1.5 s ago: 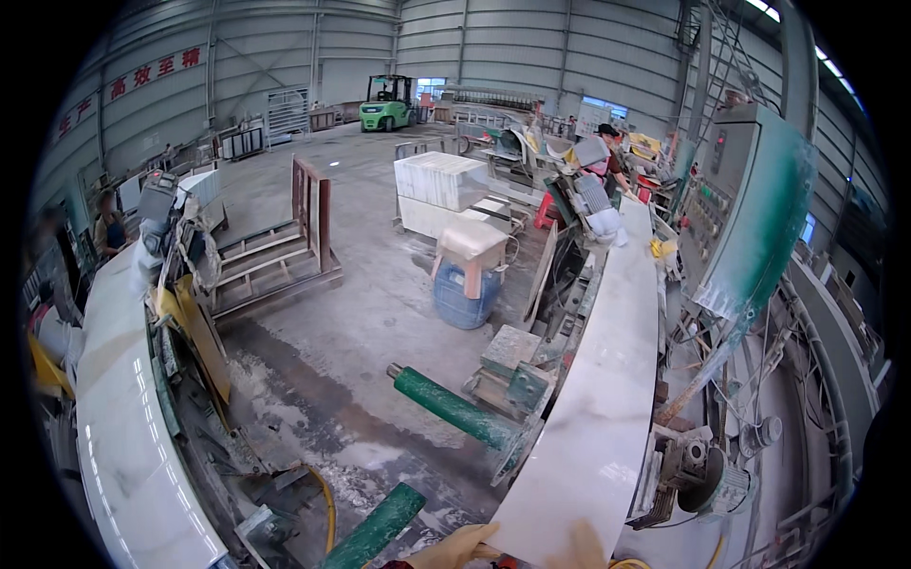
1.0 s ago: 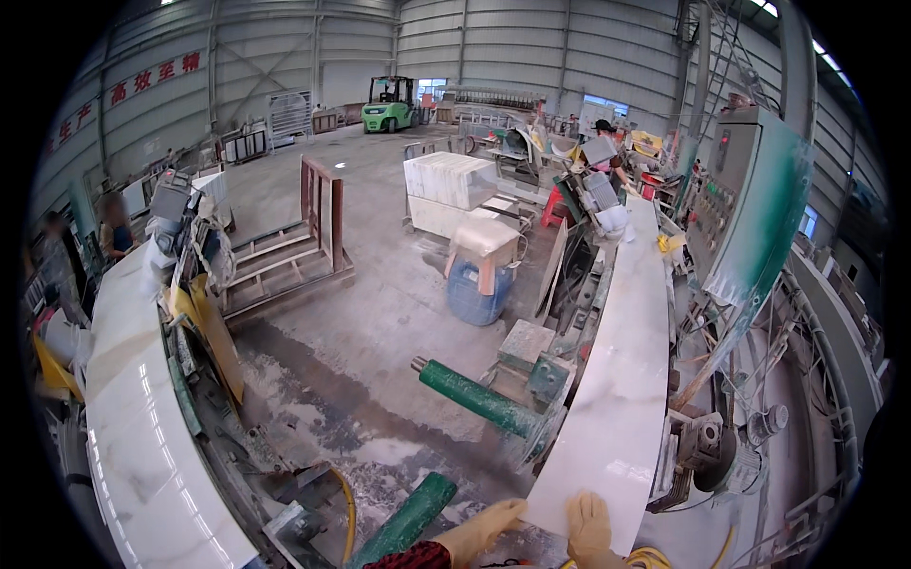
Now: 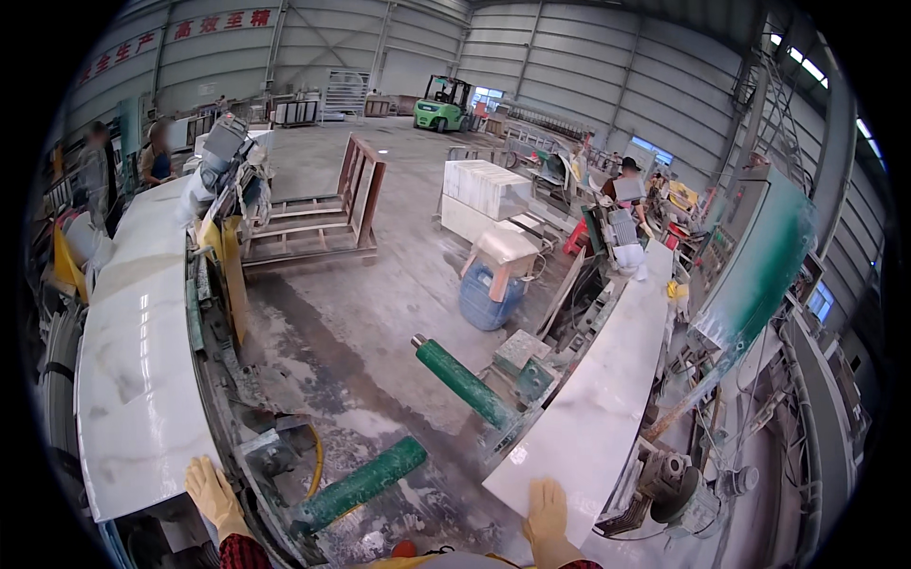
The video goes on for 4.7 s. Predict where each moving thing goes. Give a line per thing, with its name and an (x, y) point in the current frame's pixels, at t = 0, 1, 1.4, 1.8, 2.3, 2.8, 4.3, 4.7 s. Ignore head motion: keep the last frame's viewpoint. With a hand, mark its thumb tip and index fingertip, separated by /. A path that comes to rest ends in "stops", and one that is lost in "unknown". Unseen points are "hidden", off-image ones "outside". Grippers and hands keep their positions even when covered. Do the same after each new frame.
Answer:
left hand: (214, 472)/(202, 458) (213, 478)/(200, 463) (215, 479)/(201, 466) (215, 482)/(201, 467) (228, 480)/(213, 467) (251, 490)/(239, 476) (127, 509)/(112, 491) (129, 510)/(116, 489)
right hand: (526, 511)/(534, 483) (509, 494)/(510, 474) (547, 517)/(552, 497) (566, 567)/(577, 554) (480, 566)/(484, 561) (448, 567)/(454, 567) (219, 445)/(212, 420) (231, 455)/(225, 434)

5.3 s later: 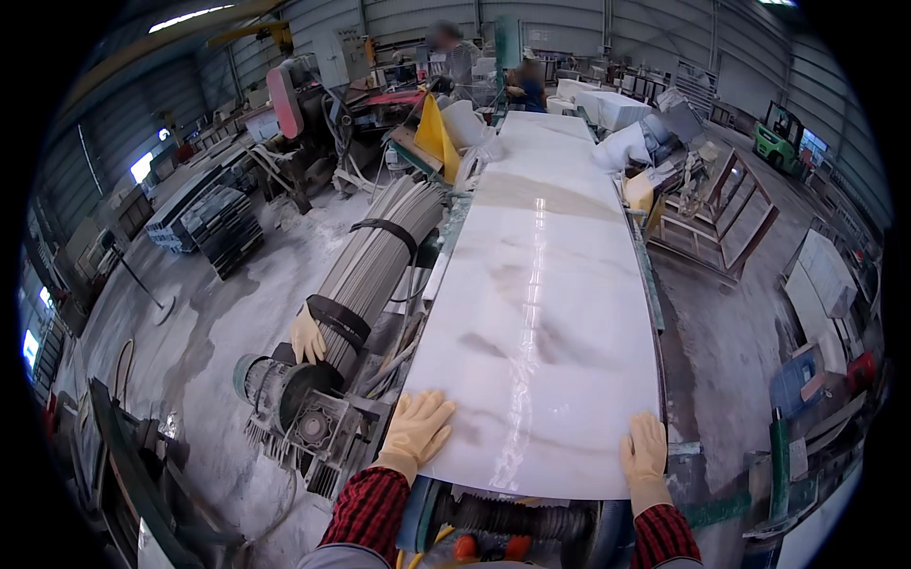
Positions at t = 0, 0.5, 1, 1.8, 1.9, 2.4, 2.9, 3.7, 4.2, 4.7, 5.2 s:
left hand: (448, 429)/(450, 406) (442, 428)/(447, 409) (442, 432)/(446, 411) (442, 435)/(446, 413) (442, 435)/(446, 413) (441, 436)/(444, 416) (439, 438)/(444, 419) (438, 441)/(442, 423) (438, 442)/(441, 426) stops
right hand: (625, 441)/(633, 420) (627, 441)/(632, 424) (628, 442)/(632, 426) (628, 445)/(632, 430) (628, 445)/(632, 430) (629, 447)/(633, 432) (630, 449)/(633, 435) (631, 452)/(632, 438) (630, 455)/(632, 442) stops

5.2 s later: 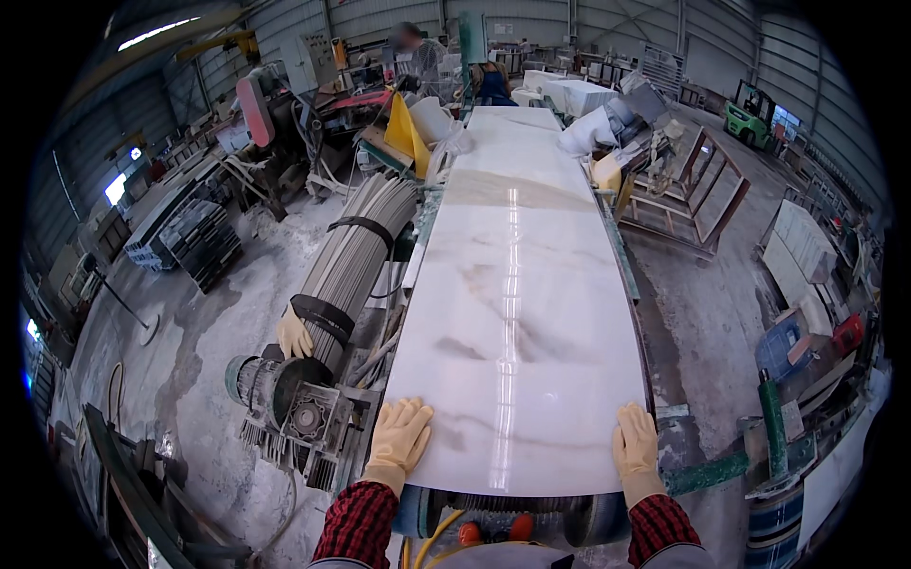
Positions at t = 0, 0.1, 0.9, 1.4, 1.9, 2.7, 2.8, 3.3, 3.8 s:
left hand: (428, 430)/(430, 413) (428, 430)/(430, 413) (429, 431)/(430, 416) (422, 412)/(420, 394) (421, 405)/(419, 387) (420, 407)/(418, 392) stops
right hand: (620, 427)/(620, 414) (620, 428)/(620, 414) (627, 450)/(630, 436) (626, 460)/(630, 448) (627, 465)/(629, 453) (628, 469)/(630, 458) stops

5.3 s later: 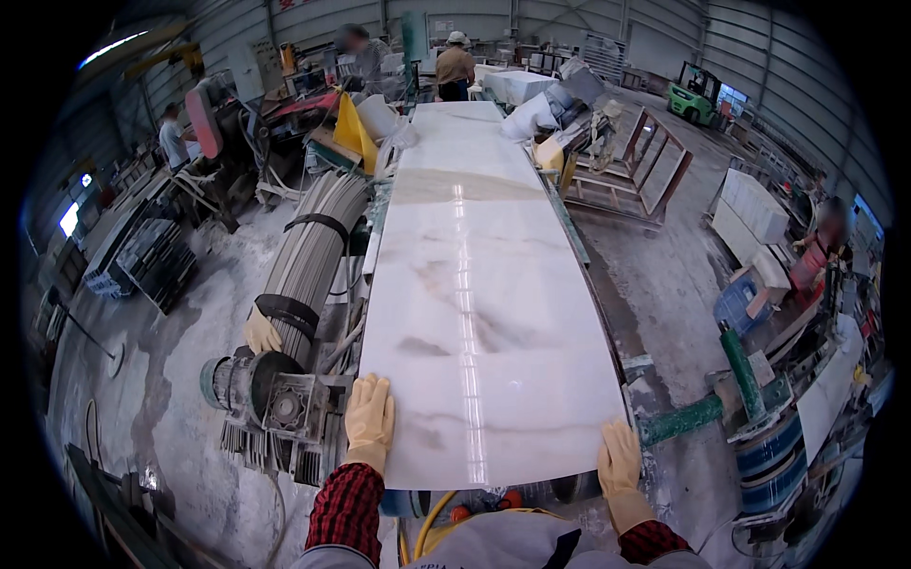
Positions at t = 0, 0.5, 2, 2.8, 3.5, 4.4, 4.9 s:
white marble tile: (490, 430) (491, 433) (515, 447) (520, 458) (541, 459) (819, 476) (802, 468)
left hand: (390, 400)/(387, 383) (392, 404)/(388, 384) (412, 375)/(416, 357) (437, 409)/(434, 390) (445, 418)/(415, 410) (711, 424)/(683, 436) (730, 445)/(709, 449)
right hand: (607, 443)/(607, 430) (606, 463)/(605, 450) (494, 474)/(485, 476) (512, 520)/(503, 519) (510, 527)/(500, 518) (775, 474)/(765, 474) (757, 498)/(749, 502)

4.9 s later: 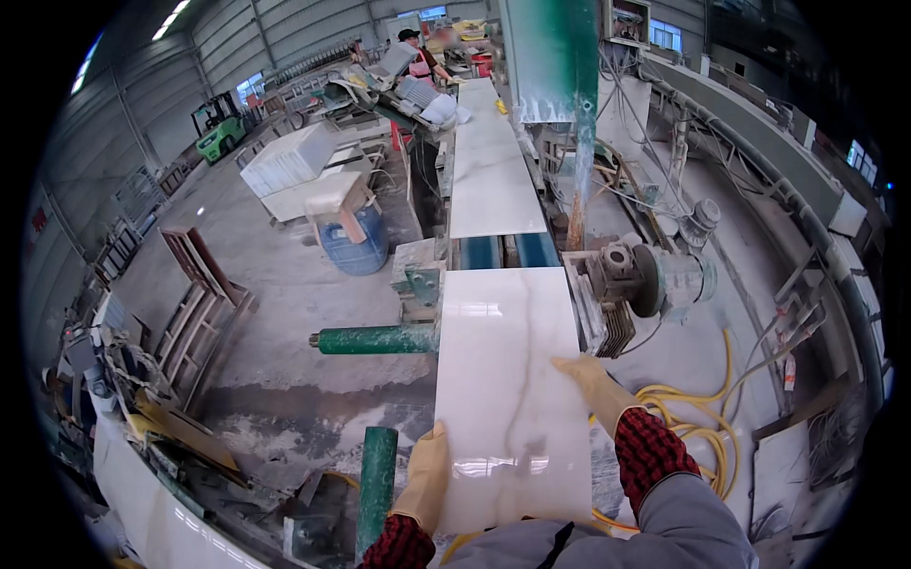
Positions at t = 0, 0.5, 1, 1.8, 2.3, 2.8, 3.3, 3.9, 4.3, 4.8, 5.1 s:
white marble tile: (512, 394) (500, 333) (503, 310) (503, 294) (502, 292) (504, 289) (497, 300) (492, 318) (505, 289) (507, 299) (496, 303)
left hand: (442, 421)/(443, 432) (446, 388)/(453, 404) (447, 367)/(455, 383) (447, 347)/(461, 361) (449, 356)/(456, 370) (457, 352)/(461, 369) (476, 396)/(493, 410) (476, 376)/(494, 378) (404, 428)/(399, 423) outside outside
right hand: (550, 361)/(552, 364) (560, 367)/(556, 375) (562, 362)/(562, 374) (560, 348)/(560, 360) (561, 350)/(559, 361) (568, 354)/(569, 361) (567, 381)/(567, 370) (538, 400)/(520, 363) (537, 368)/(514, 338) (521, 360)/(500, 329) (461, 453)/(444, 423)

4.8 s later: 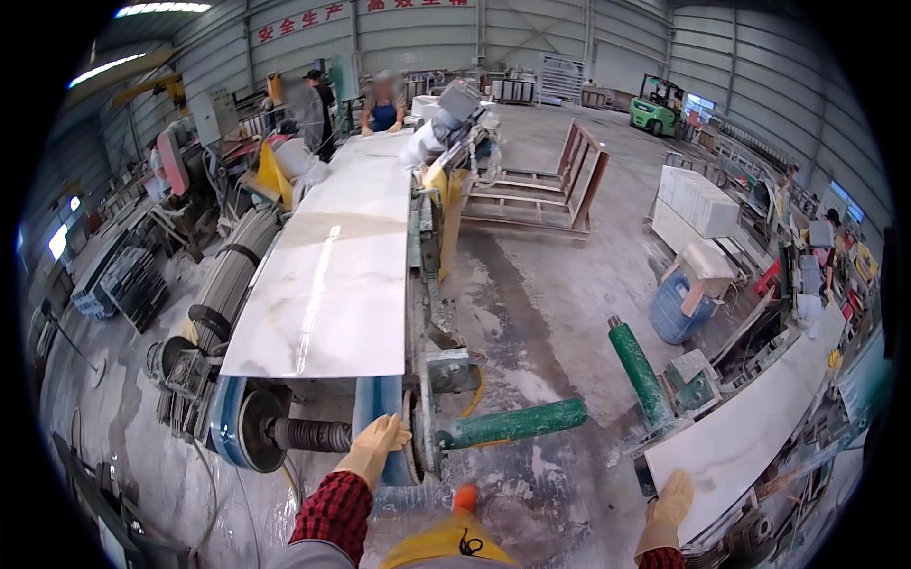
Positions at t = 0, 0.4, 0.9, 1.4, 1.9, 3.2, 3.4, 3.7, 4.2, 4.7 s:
left hand: (391, 438)/(404, 437) (398, 410)/(414, 417) (257, 373)/(254, 361) (271, 372)/(261, 351) (266, 359)/(260, 344) (258, 362)/(256, 347) stops
right hand: (656, 500)/(680, 471) (573, 483)/(598, 459) (395, 403)/(407, 384) (400, 398)/(407, 377) (400, 377)/(402, 363) (391, 377)/(393, 365) stops

